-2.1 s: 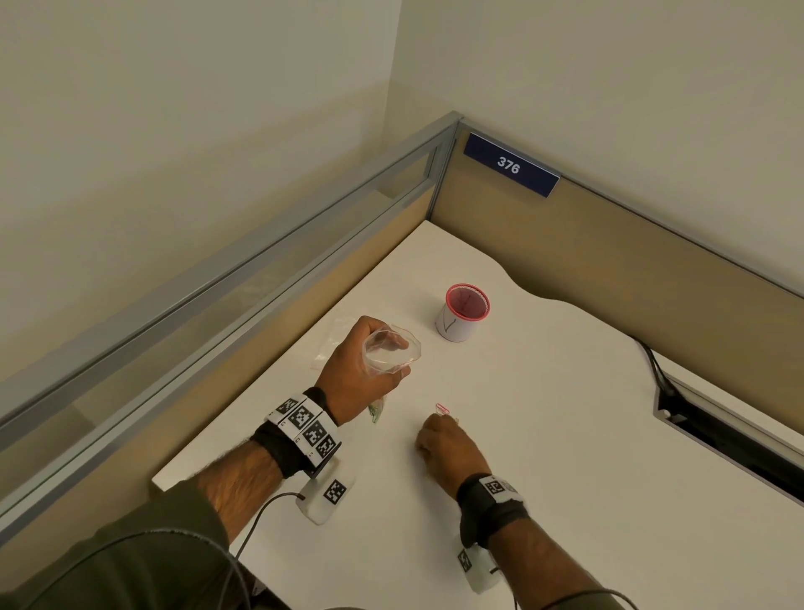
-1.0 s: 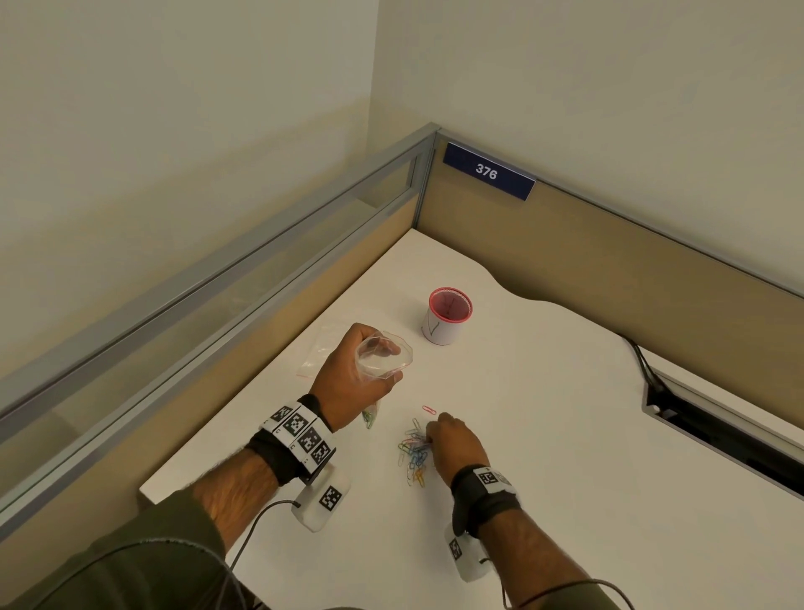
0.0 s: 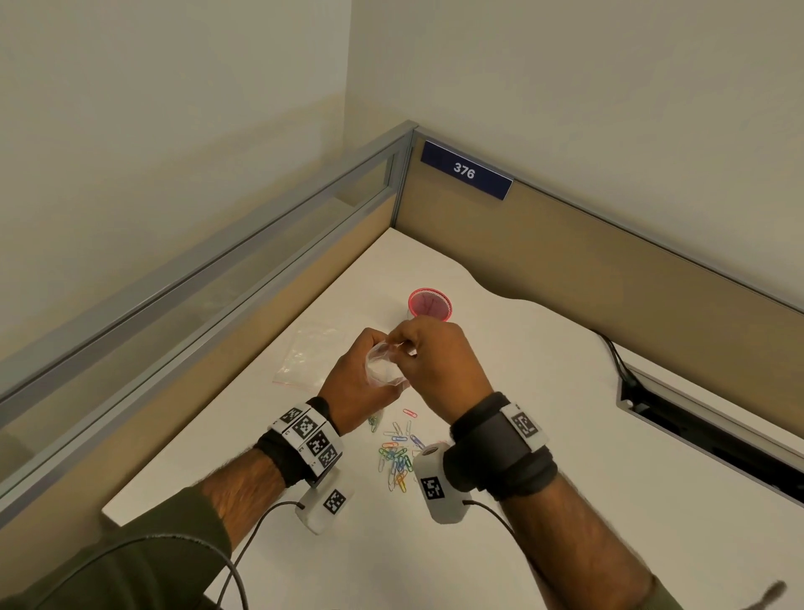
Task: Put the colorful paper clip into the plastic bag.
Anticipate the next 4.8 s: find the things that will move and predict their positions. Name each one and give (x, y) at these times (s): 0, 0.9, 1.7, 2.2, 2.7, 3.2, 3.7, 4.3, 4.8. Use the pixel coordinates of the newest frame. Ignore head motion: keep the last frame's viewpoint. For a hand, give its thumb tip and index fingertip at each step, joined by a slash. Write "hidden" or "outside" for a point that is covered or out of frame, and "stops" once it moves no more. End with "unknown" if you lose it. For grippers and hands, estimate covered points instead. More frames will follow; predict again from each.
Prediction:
clear plastic zip bag: (382, 374) (372, 371) (374, 368) (378, 368) (378, 367) (382, 368) (387, 371) (384, 370) (355, 363)
left hand: (406, 381)/(396, 347) (392, 377)/(379, 347) (392, 374)/(380, 345) (396, 374)/(384, 345) (398, 374)/(386, 345) (401, 375)/(387, 345) (408, 377)/(396, 347) (402, 377)/(391, 346) (373, 368)/(361, 339)
right hand: (394, 344)/(385, 338) (416, 452)/(428, 445) (416, 435)/(414, 433) (409, 439)/(411, 432) (427, 443)/(428, 444) (443, 434)/(445, 433) (421, 335)/(422, 329) (430, 339)/(424, 336) (413, 426)/(402, 408)

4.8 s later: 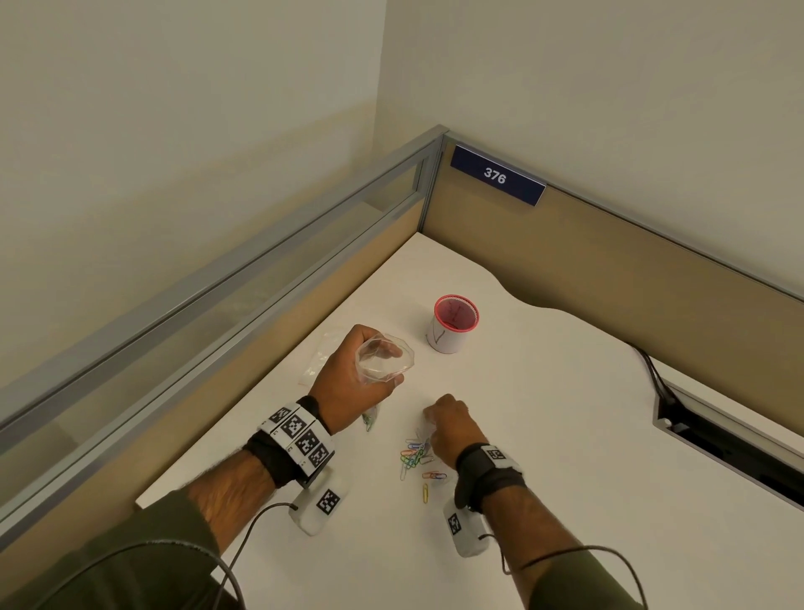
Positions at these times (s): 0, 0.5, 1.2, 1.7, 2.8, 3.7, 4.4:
clear plastic zip bag: (381, 370) (387, 370) (393, 378) (388, 373) (396, 377) stops
colorful paper clips: (417, 458) (424, 464) (432, 472) (438, 471) (438, 471) (428, 471) (426, 469)
left hand: (399, 376)/(387, 346) (404, 376)/(390, 347) (411, 383)/(398, 352) (408, 379)/(394, 350) (414, 384)/(403, 354) stops
right hand: (437, 436)/(425, 416) (402, 462)/(396, 456) (432, 473)/(433, 453) (454, 447)/(449, 447) (470, 388)/(460, 385) (429, 477)/(423, 473) (436, 469)/(435, 467)

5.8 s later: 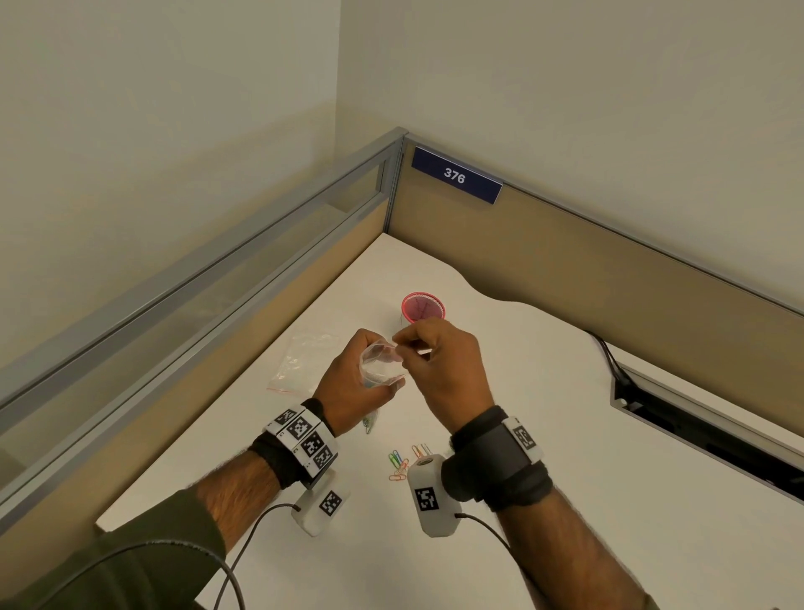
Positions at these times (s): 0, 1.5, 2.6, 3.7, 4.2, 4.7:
colorful paper clips: (406, 462) (426, 467) (411, 468) (411, 468) (411, 468) (419, 475)
left hand: (402, 379)/(390, 349) (387, 378)/(373, 348) (387, 375)/(373, 347) (398, 380)/(386, 350) (384, 378)/(371, 349) (388, 376)/(374, 348)
right hand: (403, 342)/(396, 338) (417, 479)/(434, 454) (433, 451)/(428, 452) (415, 335)/(410, 329) (440, 464)/(428, 458) (438, 475)/(438, 478)

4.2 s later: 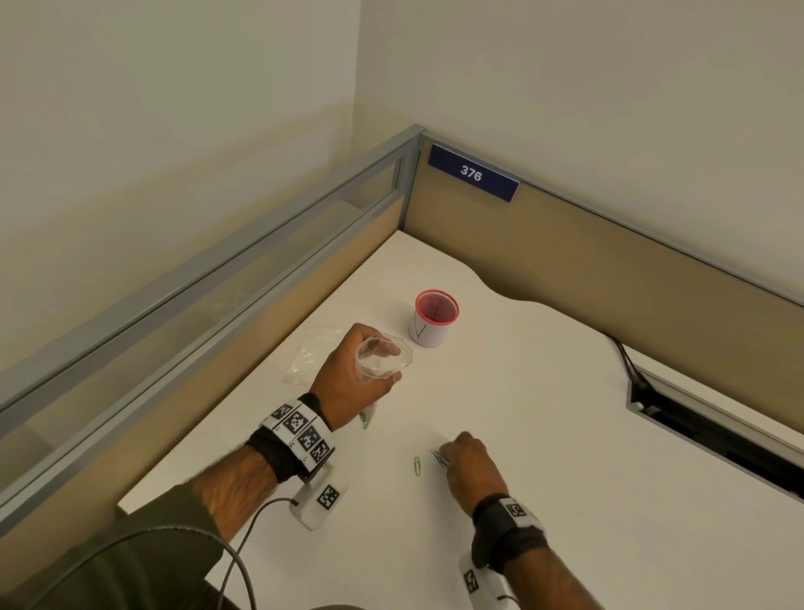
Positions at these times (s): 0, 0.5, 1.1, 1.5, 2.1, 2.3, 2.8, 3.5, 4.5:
clear plastic zip bag: (379, 367) (383, 368) (383, 366) (383, 365) (392, 370) (396, 368) (394, 370) (383, 367) (393, 371)
left hand: (397, 373)/(384, 345) (401, 371)/(388, 343) (400, 372)/(389, 343) (399, 369)/(388, 341) (410, 374)/(398, 347) (415, 373)/(404, 345) (411, 377)/(399, 346) (399, 372)/(385, 343) (414, 375)/(402, 345)
right hand: (450, 461)/(438, 455) (448, 472)/(448, 475) (427, 466)/(424, 460) (433, 454)/(431, 455) (445, 375)/(443, 376) (424, 337)/(422, 335) (442, 346)/(438, 344) (426, 455)/(430, 453) (410, 336)/(407, 332)

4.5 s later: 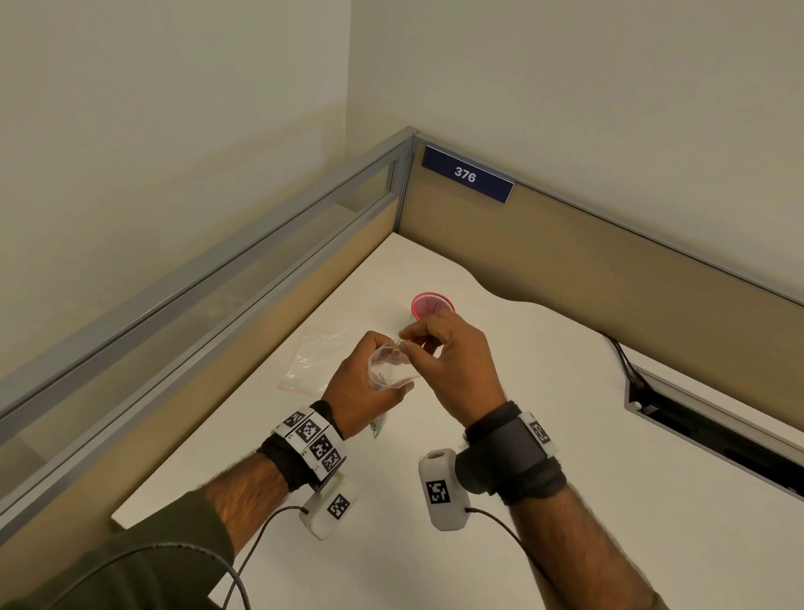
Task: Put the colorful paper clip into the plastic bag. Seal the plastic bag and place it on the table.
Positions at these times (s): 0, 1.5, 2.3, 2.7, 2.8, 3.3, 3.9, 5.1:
clear plastic zip bag: (389, 376) (386, 374) (386, 375) (382, 373) (383, 371) (400, 375) (395, 370) (410, 382)
colorful paper clips: hidden hidden hidden hidden hidden (402, 406) (384, 390) (412, 404)
left hand: (411, 380)/(398, 350) (403, 380)/(390, 349) (404, 379)/(393, 350) (407, 382)/(392, 346) (407, 382)/(394, 348) (388, 364)/(381, 329) (381, 347)/(372, 347) (389, 366)/(382, 341)
right hand: (406, 341)/(402, 337) (422, 467)/(431, 456) (412, 348)/(407, 344) (387, 385)/(385, 370) (389, 382)/(384, 376) (421, 361)/(420, 360) (443, 362)/(441, 343) (439, 363)/(437, 365)

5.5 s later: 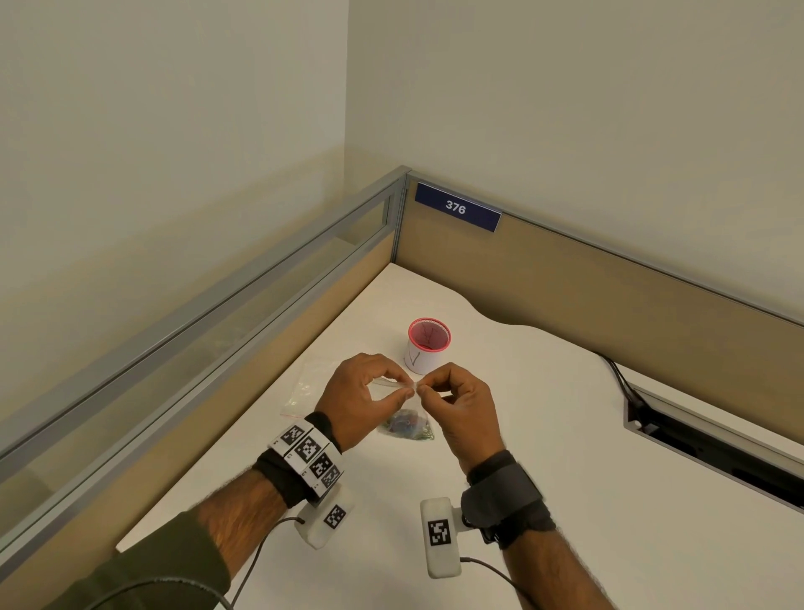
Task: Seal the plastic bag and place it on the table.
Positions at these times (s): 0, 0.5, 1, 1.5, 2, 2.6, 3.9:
clear plastic zip bag: (407, 411) (408, 412) (403, 414) (405, 411) (403, 410) (392, 399) (379, 402)
colorful paper clips: (408, 425) (408, 423) (403, 426) (407, 427) (407, 428) (387, 410) (377, 410)
left hand: (410, 390)/(407, 384) (410, 390)/(403, 386) (406, 394)/(404, 390) (382, 388)/(380, 387) (371, 387)/(365, 386) (381, 371)/(381, 372) (375, 378)/(378, 354)
right hand: (423, 387)/(420, 390) (422, 389)/(418, 393) (420, 393)/(418, 393) (427, 392)/(426, 390) (434, 394)/(430, 393) (413, 400)/(415, 389) (388, 394)/(391, 387)

